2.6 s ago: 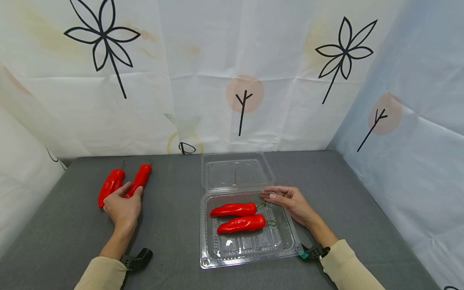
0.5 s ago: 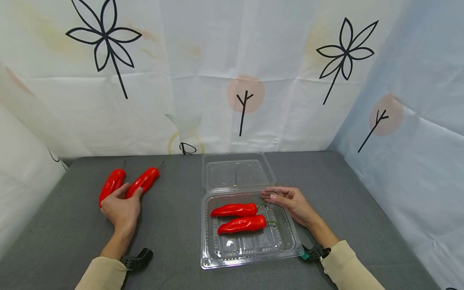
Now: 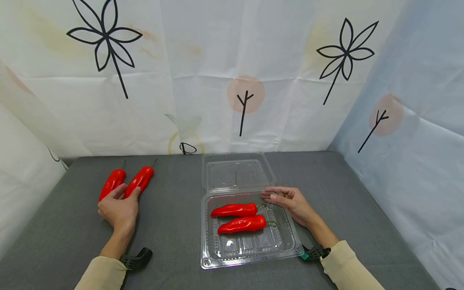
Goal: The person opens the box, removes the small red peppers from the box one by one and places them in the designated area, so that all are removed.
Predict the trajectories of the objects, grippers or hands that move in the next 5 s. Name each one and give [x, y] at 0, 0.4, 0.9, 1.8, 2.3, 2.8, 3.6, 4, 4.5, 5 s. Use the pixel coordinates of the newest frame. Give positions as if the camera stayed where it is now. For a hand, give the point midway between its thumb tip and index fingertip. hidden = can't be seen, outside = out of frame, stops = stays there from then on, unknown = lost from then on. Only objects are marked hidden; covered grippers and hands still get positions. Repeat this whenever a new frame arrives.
red pepper: [243, 224] [243, 224] [243, 224] [243, 224] [243, 224] [243, 224] [243, 225] [245, 233] [247, 235] [242, 220]
left hand: [126, 186] [127, 185] [126, 186] [132, 173] [162, 173] [214, 203] [244, 236] [246, 245] [247, 251] [244, 229]

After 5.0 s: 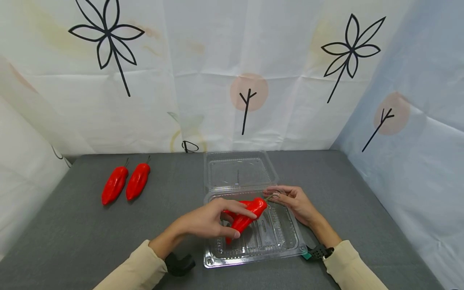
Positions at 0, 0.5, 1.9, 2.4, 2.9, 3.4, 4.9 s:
red pepper: [244, 219] [222, 195] [164, 178] [159, 179] [156, 180] stops
left hand: [246, 229] [221, 203] [165, 176] [162, 177] [160, 179] [159, 174] [238, 202]

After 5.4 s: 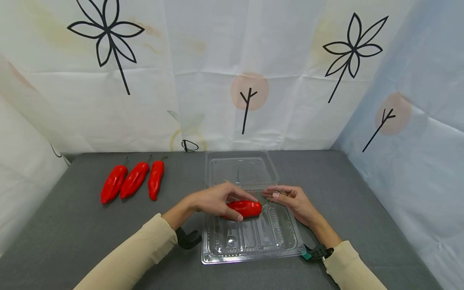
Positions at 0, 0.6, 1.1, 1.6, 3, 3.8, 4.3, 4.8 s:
red pepper: [241, 209] [243, 220] [243, 228] [246, 219] [193, 172] [182, 175] [182, 179] [181, 180]
left hand: [249, 213] [248, 229] [246, 234] [248, 222] [189, 171] [180, 172] stops

